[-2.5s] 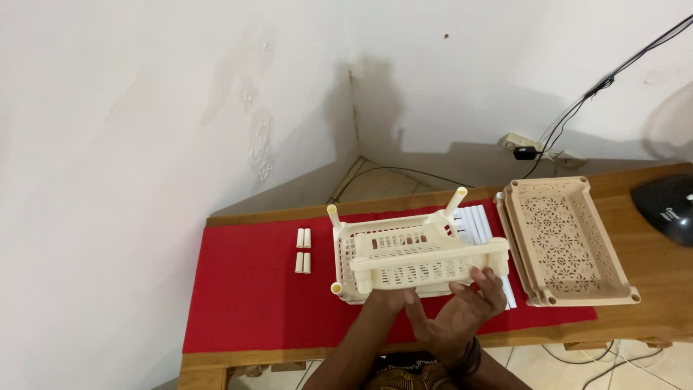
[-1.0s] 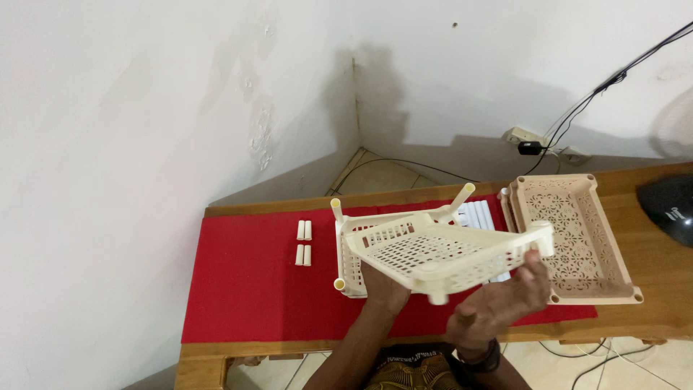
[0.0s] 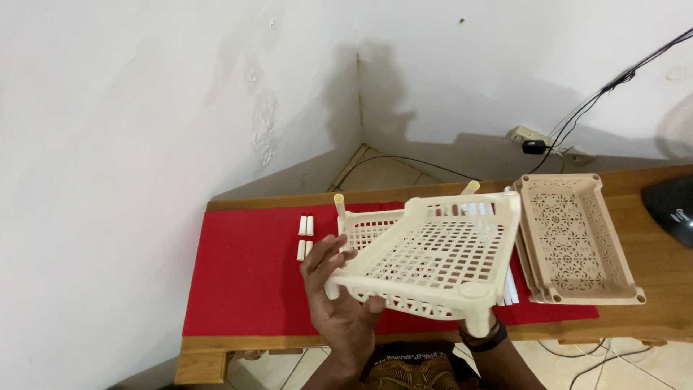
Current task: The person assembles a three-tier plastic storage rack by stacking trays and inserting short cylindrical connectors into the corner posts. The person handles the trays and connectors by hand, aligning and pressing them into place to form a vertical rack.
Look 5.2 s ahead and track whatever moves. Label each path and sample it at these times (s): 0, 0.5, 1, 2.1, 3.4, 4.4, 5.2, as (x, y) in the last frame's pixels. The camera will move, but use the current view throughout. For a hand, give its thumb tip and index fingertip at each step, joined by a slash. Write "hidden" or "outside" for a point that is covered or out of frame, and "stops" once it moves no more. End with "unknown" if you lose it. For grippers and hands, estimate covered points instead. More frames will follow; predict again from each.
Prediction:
cream lattice plastic tray: (433, 258) (449, 262) (438, 257) (383, 250) (419, 230) stops
left hand: (381, 299)/(342, 255) (418, 280)/(385, 245) (410, 269)/(379, 235) (273, 221)/(290, 206) (328, 200)/(334, 188) (333, 203)/(336, 191) (332, 193)/(338, 193)
right hand: (494, 255)/(458, 228) (452, 249)/(411, 236) (452, 244)/(415, 229) (495, 238)/(449, 223) (508, 224)/(502, 206) (509, 226)/(503, 207) (496, 183)/(477, 188)

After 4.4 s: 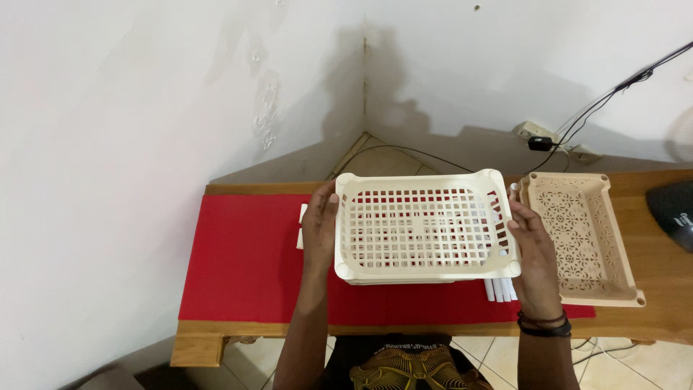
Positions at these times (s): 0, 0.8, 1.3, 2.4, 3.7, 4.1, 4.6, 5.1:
left hand: (335, 196)/(338, 183) (334, 185)/(340, 185) (332, 182)/(336, 183) (337, 178)/(350, 183) (342, 175)/(345, 187) (340, 176)/(347, 185) stops
right hand: (513, 224)/(507, 205) (501, 180)/(481, 185) (492, 170)/(479, 182) (492, 167)/(479, 181) (489, 167)/(480, 179) (491, 169)/(472, 183) (488, 172)/(470, 180) (488, 169)/(473, 172)

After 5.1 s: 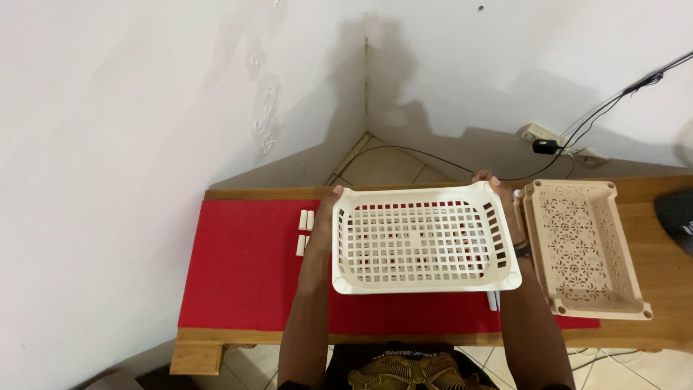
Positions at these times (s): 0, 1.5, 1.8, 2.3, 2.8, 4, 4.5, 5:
left hand: (336, 188)/(352, 195) (315, 256)/(335, 254) (324, 271)/(345, 265) (335, 268)/(346, 287) (340, 278)/(347, 248) (339, 273)/(346, 290) (342, 273)/(358, 271) (332, 266)/(351, 274)
right hand: (492, 178)/(477, 180) (539, 257)/(502, 241) (527, 271)/(494, 249) (518, 266)/(490, 257) (517, 266)/(492, 254) (517, 267)/(485, 258) (515, 266)/(484, 250) (523, 266)/(493, 247)

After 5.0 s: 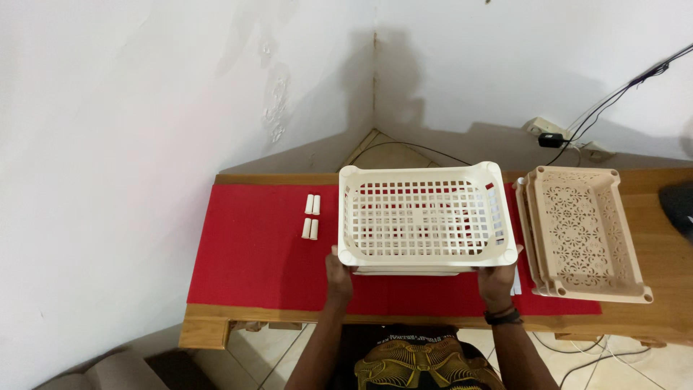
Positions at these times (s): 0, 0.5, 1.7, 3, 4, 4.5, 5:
cream lattice plastic tray: (423, 218) (423, 212) (419, 203) (409, 159) (401, 173) (398, 176) (396, 176)
cream plastic rack with corner posts: (410, 241) (409, 237) (406, 227) (407, 240) (400, 241) stops
left hand: (334, 246)/(353, 255) (329, 223)/(324, 212) (329, 207)/(336, 197) (338, 200)/(352, 202) (338, 221)/(353, 229) (337, 220)/(353, 230) (338, 221)/(349, 233)
right hand: (522, 248)/(493, 231) (485, 234)/(474, 220) (474, 220)/(466, 216) (461, 207)/(451, 208) (453, 236)/(443, 236) (452, 235)/(442, 233) (452, 236)/(445, 229)

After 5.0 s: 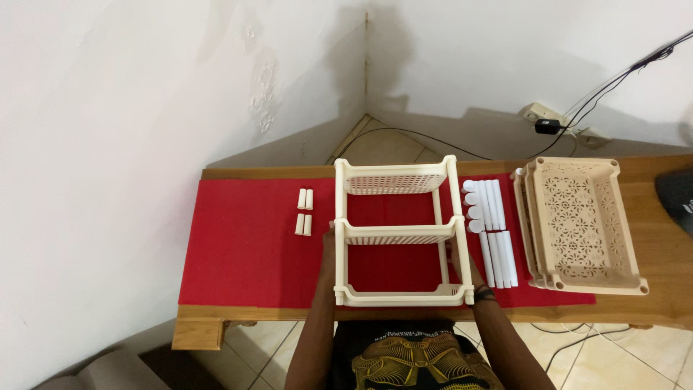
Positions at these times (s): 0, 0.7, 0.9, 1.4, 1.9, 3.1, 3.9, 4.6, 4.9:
left hand: (336, 224)/(347, 236) (329, 231)/(333, 217) (334, 231)/(339, 219) (338, 233)/(341, 221) (336, 238)/(339, 225) (381, 263)/(359, 225) (386, 265)/(366, 227) (385, 268)/(367, 232) (378, 259)/(368, 235)
right hand: (452, 239)/(445, 231) (465, 232)/(461, 217) (461, 233)/(456, 220) (460, 234)/(454, 222) (460, 238)/(451, 227) (419, 265)/(440, 223) (422, 269)/(434, 228) stops

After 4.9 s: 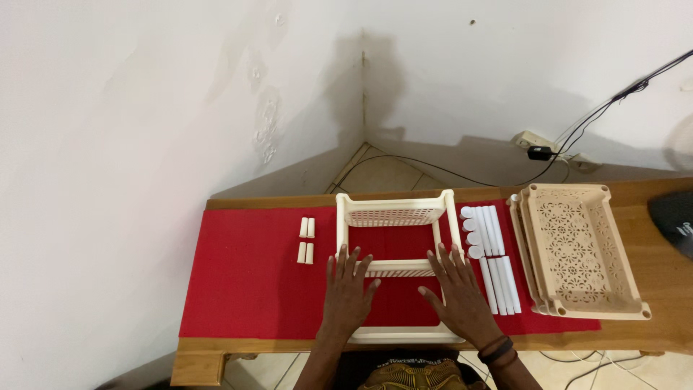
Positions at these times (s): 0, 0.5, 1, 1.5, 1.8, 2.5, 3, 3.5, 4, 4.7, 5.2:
left hand: (378, 280)/(367, 256) (394, 296)/(375, 256) (398, 298)/(374, 258) (395, 295)/(372, 253) (391, 292)/(369, 251) (374, 278)/(351, 244) (358, 275)/(350, 250) (360, 259)/(349, 238) (346, 267)/(331, 246) (288, 284)/(276, 262) (283, 282)/(275, 261)
right hand: (421, 290)/(432, 250) (418, 297)/(429, 255) (410, 299)/(425, 257) (417, 291)/(435, 249) (421, 286)/(438, 245) (437, 274)/(449, 241) (429, 279)/(444, 244) (426, 268)/(441, 233) (413, 282)/(426, 244) (315, 297)/(327, 254) (275, 302)/(286, 266)

